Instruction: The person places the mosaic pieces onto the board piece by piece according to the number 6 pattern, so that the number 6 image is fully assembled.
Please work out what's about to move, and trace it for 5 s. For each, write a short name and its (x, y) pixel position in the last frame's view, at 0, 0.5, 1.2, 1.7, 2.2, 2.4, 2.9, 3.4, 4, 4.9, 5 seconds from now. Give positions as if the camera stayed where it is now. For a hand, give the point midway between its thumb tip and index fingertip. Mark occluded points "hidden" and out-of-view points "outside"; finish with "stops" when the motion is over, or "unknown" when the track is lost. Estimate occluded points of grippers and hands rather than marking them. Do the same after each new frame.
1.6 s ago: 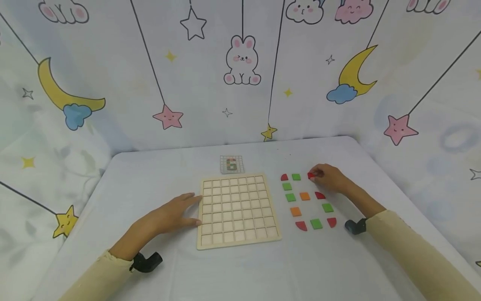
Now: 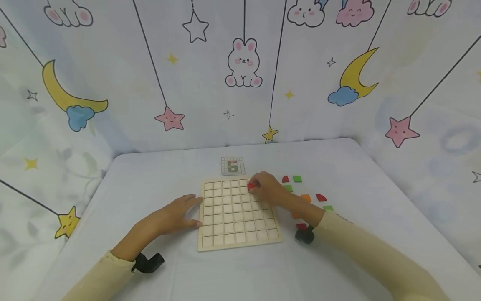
green square tile: (297, 179) (297, 179) (297, 179) (297, 179) (297, 178) (297, 178) (282, 177) (249, 182) (236, 191) stops
right hand: (251, 188) (244, 191) (264, 178) (299, 175) (299, 179) (299, 179) (284, 176) (251, 182) (236, 191) (248, 182) (255, 179)

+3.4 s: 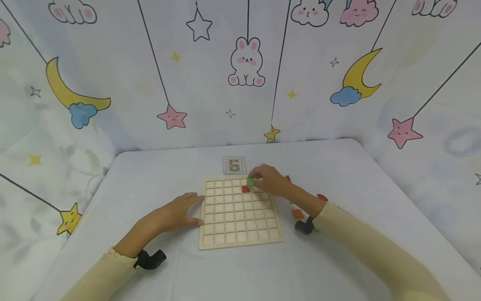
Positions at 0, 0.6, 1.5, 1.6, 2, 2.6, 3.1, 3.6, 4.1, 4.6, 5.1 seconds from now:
green square tile: (250, 181) (237, 190) stops
red quarter-circle tile: (288, 178) (288, 178) (288, 178) (288, 178) (288, 178) (287, 179) (287, 179) (268, 177) (238, 182) (228, 190) (227, 192)
right hand: (252, 181) (237, 191) (249, 181) (257, 178) (285, 175) (289, 179) (288, 180) (270, 178) (240, 183) (228, 192) (228, 192)

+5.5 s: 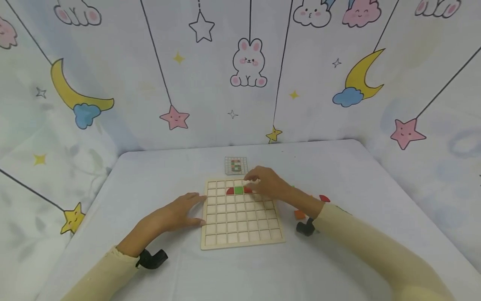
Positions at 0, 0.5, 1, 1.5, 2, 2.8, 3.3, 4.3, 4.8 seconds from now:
green square tile: (291, 189) (291, 189) (291, 189) (292, 189) (278, 188) (236, 195) (230, 198) stops
right hand: (248, 183) (287, 181) (294, 189) (294, 189) (279, 188) (237, 195) (230, 200) (264, 188) (315, 190)

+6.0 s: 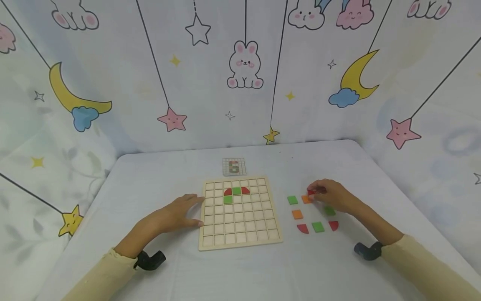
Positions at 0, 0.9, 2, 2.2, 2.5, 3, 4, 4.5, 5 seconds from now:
red quarter-circle tile: (311, 191) (251, 201) (247, 207) stops
orange square tile: (307, 200) (307, 200) (307, 200) (307, 200) (307, 200) (306, 199) (295, 194) (264, 199) (241, 207)
right hand: (310, 196) (250, 206) (259, 197) (275, 192) (298, 190) (308, 201) (298, 194) (265, 200) (240, 209)

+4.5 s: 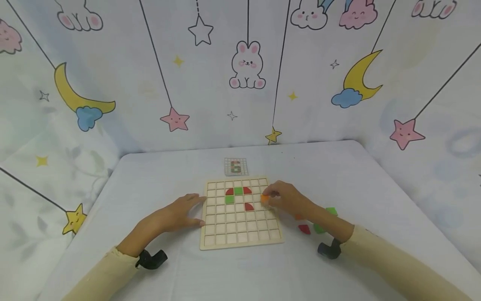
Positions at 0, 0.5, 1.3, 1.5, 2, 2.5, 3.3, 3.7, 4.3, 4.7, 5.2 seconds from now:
orange square tile: (265, 199) (243, 207) stops
green square tile: (294, 201) (294, 201) (294, 201) (294, 201) (294, 201) (294, 201) (294, 200) (294, 200) (277, 199) (252, 202) (234, 207)
right hand: (267, 200) (242, 208) (238, 209) (239, 208) (255, 197) (294, 195) (297, 201) (297, 201) (279, 200) (253, 204) (235, 210)

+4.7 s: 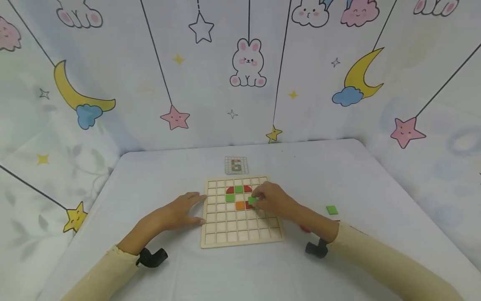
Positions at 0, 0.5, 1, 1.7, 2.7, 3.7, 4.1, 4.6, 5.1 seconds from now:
green square tile: (253, 201) (235, 206) (230, 205) stops
green square tile: (331, 210) (331, 210) (331, 210) (331, 210) (331, 210) (331, 210) (320, 205) (288, 200) (260, 207)
right hand: (254, 202) (236, 208) (232, 211) (230, 210) (315, 201) (335, 211) (322, 207) (289, 203) (262, 209)

